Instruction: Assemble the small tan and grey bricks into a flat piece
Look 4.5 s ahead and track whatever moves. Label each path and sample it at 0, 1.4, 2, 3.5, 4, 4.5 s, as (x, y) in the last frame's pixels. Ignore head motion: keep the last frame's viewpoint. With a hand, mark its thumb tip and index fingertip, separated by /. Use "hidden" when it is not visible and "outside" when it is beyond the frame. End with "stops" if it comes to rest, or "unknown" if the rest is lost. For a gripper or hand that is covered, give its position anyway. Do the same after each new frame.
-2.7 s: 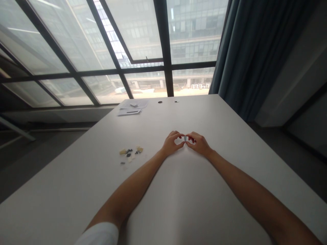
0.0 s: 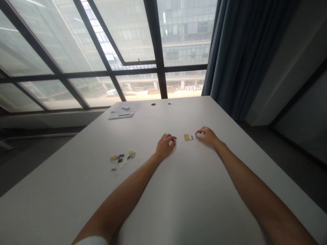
right hand: (197, 136)/(196, 133) (197, 138)/(195, 135) (196, 138)/(194, 136) (184, 139)/(184, 140) (177, 154)/(180, 156) (177, 154)/(180, 155)

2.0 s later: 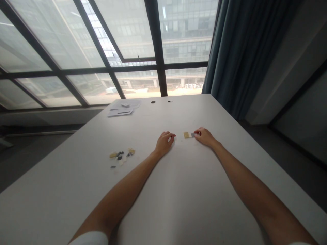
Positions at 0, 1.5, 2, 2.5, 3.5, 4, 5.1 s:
left hand: (173, 137)/(176, 137) (173, 137)/(176, 138) (173, 139)/(177, 139) (173, 139)/(177, 140) (173, 139)/(177, 140) (173, 139)/(177, 139) (144, 133)/(147, 129)
right hand: (196, 136)/(194, 134) (184, 137)/(183, 138) (176, 152)/(179, 154) stops

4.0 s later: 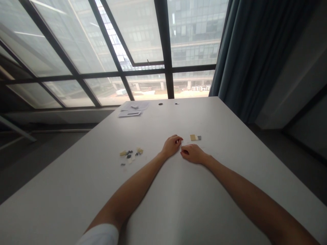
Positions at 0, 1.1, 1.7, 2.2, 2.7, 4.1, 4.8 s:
white flat brick: hidden hidden (124, 151) (123, 151) (145, 136) (186, 138) (186, 140)
left hand: (180, 141)/(183, 141) (152, 133)/(155, 130) (120, 153)/(122, 150) (121, 153)/(122, 153) (144, 137)/(143, 137) (185, 142)/(186, 137) (185, 143)/(186, 139)
right hand: (183, 153)/(186, 155) (183, 153)/(187, 157) (184, 153)/(188, 156) (184, 153)/(187, 156) (182, 152)/(186, 155) (188, 141)/(188, 137) (186, 142)/(188, 139)

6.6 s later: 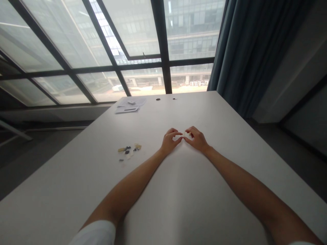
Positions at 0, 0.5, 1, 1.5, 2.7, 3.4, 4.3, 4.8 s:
white flat brick: (184, 135) (184, 135) (184, 135) (184, 134) (201, 131) stops
right hand: (185, 137)/(186, 133) (185, 137)/(185, 133) (185, 137)/(186, 133) (185, 137)/(186, 133) (201, 134)/(202, 131) stops

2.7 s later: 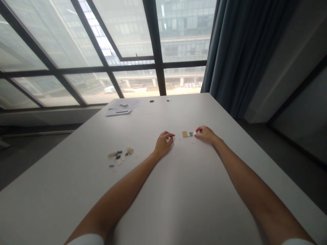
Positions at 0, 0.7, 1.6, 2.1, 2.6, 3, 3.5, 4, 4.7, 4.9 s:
right hand: (196, 135)/(196, 133) (196, 136)/(197, 134) (195, 136)/(195, 134) (195, 136)/(195, 135) (198, 135)/(196, 135) (200, 126)/(197, 127) (178, 144)/(182, 148) (177, 150)/(180, 152) stops

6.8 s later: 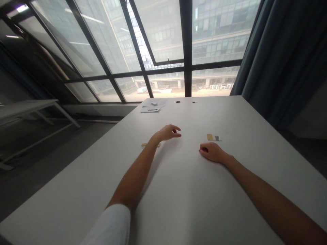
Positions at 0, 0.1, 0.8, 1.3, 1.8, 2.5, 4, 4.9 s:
small tan brick: (159, 145) (159, 145) (159, 144) (163, 137) (192, 140) (199, 142) stops
left hand: (180, 135)/(180, 131) (172, 137)/(172, 133) (158, 145)/(159, 143) (161, 142)/(162, 141) (193, 142)/(191, 142) (196, 144)/(197, 138) (197, 146)/(197, 142) (196, 146)/(198, 142)
right hand: (201, 151)/(205, 154) (201, 151)/(205, 153) (201, 150)/(205, 153) (201, 150)/(204, 153) (199, 146)/(197, 139) (200, 144)/(199, 141) stops

